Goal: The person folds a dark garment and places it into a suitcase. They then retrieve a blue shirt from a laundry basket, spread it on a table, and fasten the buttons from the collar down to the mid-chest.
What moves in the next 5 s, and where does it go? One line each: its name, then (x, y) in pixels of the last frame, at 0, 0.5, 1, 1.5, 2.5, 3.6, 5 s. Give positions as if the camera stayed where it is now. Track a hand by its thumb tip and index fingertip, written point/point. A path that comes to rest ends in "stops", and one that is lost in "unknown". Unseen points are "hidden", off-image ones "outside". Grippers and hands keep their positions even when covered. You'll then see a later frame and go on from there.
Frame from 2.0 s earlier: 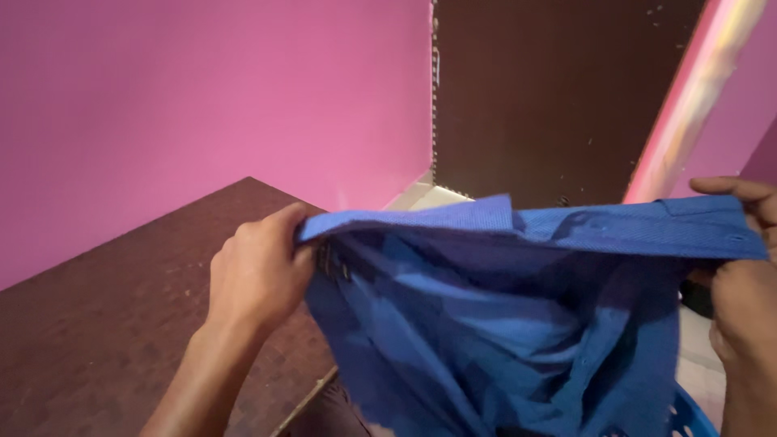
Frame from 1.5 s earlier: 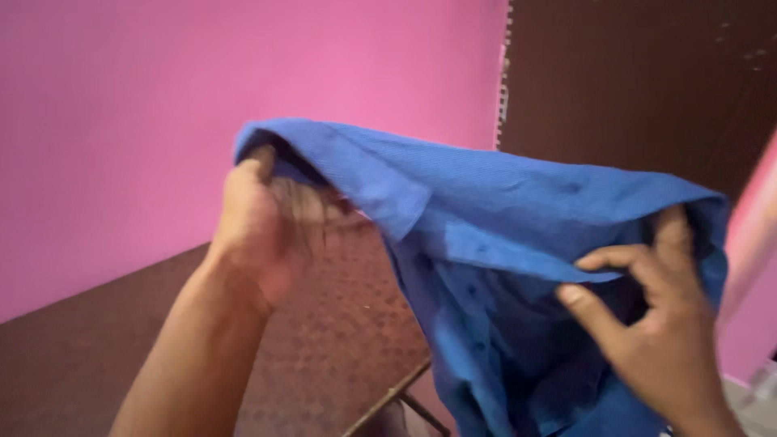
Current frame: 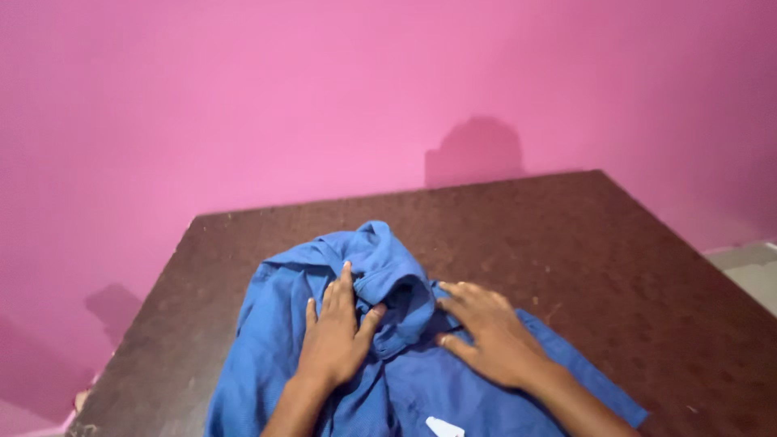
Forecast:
blue button-up shirt: (395, 358) (421, 360) (403, 363) (398, 323) (433, 304) (464, 308) (450, 299)
left hand: (383, 309)/(342, 262) (359, 296)/(353, 277) (324, 301)/(319, 282) (247, 214)/(239, 207) (336, 344)/(330, 302) (315, 334)/(314, 314) (308, 335)/(307, 323)
right hand: (445, 342)/(441, 301) (542, 308)/(555, 307) (471, 357)/(459, 313) (499, 224)/(503, 196) (434, 355)/(417, 309) (419, 381)/(398, 336) (463, 318)/(472, 298)

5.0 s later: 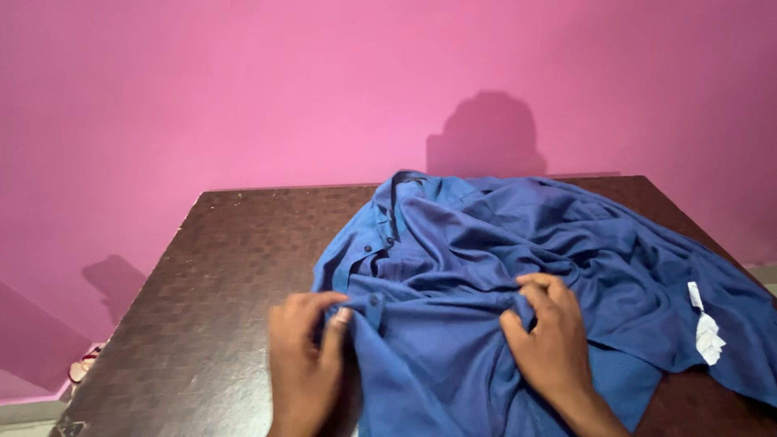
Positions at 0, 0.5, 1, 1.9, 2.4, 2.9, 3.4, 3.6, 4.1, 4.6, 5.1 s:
blue button-up shirt: (498, 291) (496, 292) (517, 297) (505, 302) (499, 307) (477, 315) (481, 318) (477, 317) (487, 314) (484, 316) (472, 319)
left hand: (347, 318)/(346, 305) (409, 364)/(412, 348) (298, 345)/(307, 317) (350, 329)/(329, 285) (343, 315)/(325, 288) (307, 311)/(308, 283) (370, 335)/(350, 291) (388, 335)/(356, 288) (374, 331)/(362, 290) (383, 332)/(374, 302) (383, 324)/(382, 316)
right hand: (507, 312)/(519, 292) (481, 336)/(470, 303) (565, 298)/(547, 286) (484, 390)/(457, 326) (485, 383)/(484, 317) (549, 406)/(537, 367) outside/(463, 415) outside (662, 386)/(663, 401) outside outside/(519, 426)

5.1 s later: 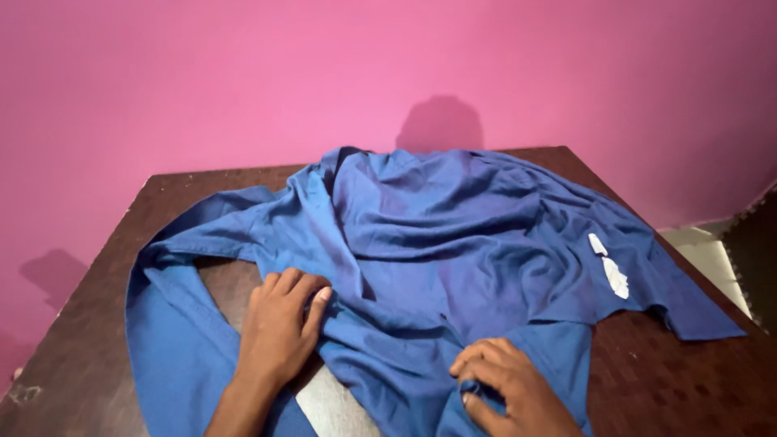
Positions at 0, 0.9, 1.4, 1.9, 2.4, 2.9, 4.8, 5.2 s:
blue button-up shirt: (419, 285) (420, 280) (405, 275) (418, 279) (410, 284) (403, 294) (398, 295) (393, 291)
left hand: (327, 294)/(327, 286) (331, 291)/(318, 288) (344, 335)/(339, 315) (312, 374)/(311, 375) (312, 321)/(308, 295) (301, 325)/(302, 301) (357, 348)/(347, 342) (344, 354)/(338, 330)
right hand: (466, 403)/(462, 385) (522, 346)/(500, 364) (524, 361)/(535, 345) (551, 386)/(539, 340) outside (470, 404)/(467, 367) (664, 283)/(676, 276) (647, 266)/(655, 254)

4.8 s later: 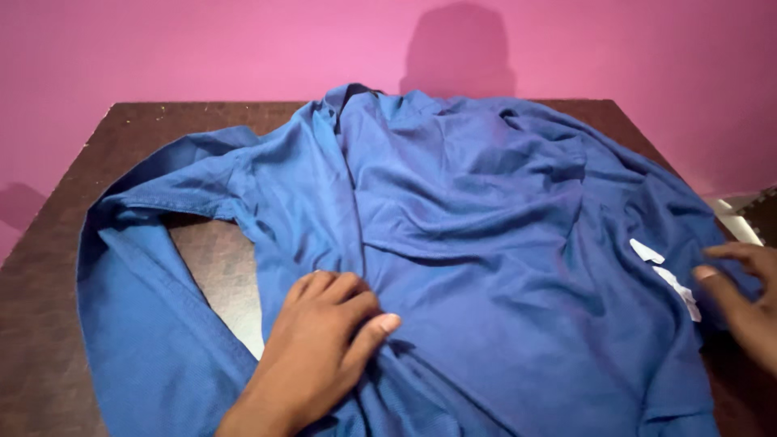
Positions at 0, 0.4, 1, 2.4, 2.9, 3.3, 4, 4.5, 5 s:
blue button-up shirt: (425, 267) (422, 263) (385, 269) (404, 278) (393, 283) (397, 286) (397, 282) (392, 291) (402, 300)
left hand: (394, 326)/(380, 318) (380, 332)/(372, 305) (376, 338)/(373, 301) (346, 304)/(334, 296) (409, 365)/(406, 376) (373, 310)/(373, 312) (330, 286)/(347, 244) (373, 308)/(365, 272) (360, 315)/(385, 277)
right hand: (705, 270)/(718, 262) (694, 251)/(703, 239) (561, 327)/(561, 294) (459, 266)/(466, 233) (411, 280)/(412, 252) (423, 275)/(390, 256) (429, 347)/(404, 338) (407, 318)/(400, 282) (416, 301)/(411, 254)

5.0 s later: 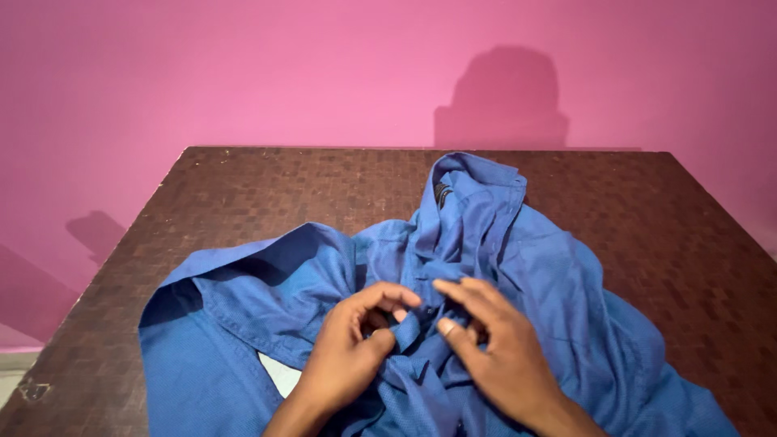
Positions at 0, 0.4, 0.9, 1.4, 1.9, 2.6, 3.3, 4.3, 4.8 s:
blue button-up shirt: (431, 328) (424, 326) (423, 326) (414, 316) (407, 317) (410, 325) (414, 333) stops
left hand: (391, 342)/(414, 305) (427, 325)/(411, 309) (418, 322)/(406, 322) (374, 258)/(386, 279) (391, 275)/(384, 269) (398, 285)/(386, 266) (394, 277)/(390, 274) (419, 294)/(410, 296) (413, 292)/(409, 293)
right hand: (444, 329)/(439, 283) (445, 353)/(436, 282) (449, 336)/(444, 276) (465, 288)/(470, 261) (444, 327)/(477, 337) (487, 296)/(489, 264) (478, 288)/(484, 274) (448, 297)/(451, 287) (443, 301)/(452, 287)

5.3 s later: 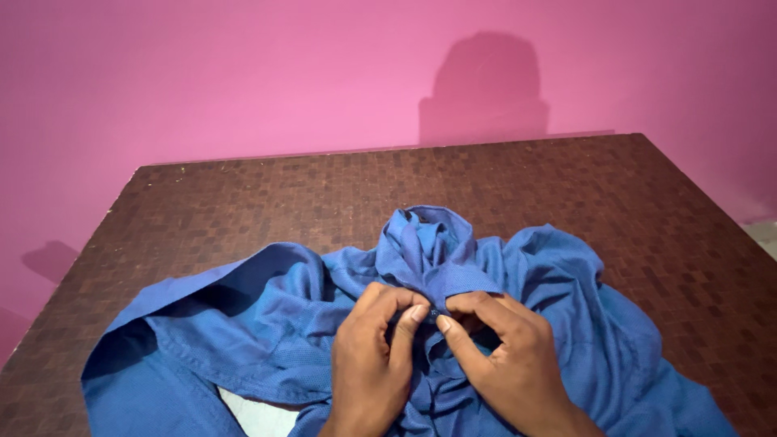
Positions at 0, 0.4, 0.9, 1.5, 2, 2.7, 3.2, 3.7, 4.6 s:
left hand: (419, 308)/(420, 306) (433, 304)/(435, 305) (424, 309)/(429, 269) (426, 308)/(426, 293) (426, 314)/(426, 301) (445, 317)/(435, 308) (440, 324)/(432, 312) stops
right hand: (444, 324)/(450, 306) (452, 325)/(463, 305) (444, 328)/(455, 307) (441, 327)/(446, 310) (444, 324)/(448, 310) (465, 315)/(459, 309) (459, 312)/(453, 321) (460, 303)/(454, 312) (456, 315)/(449, 319)

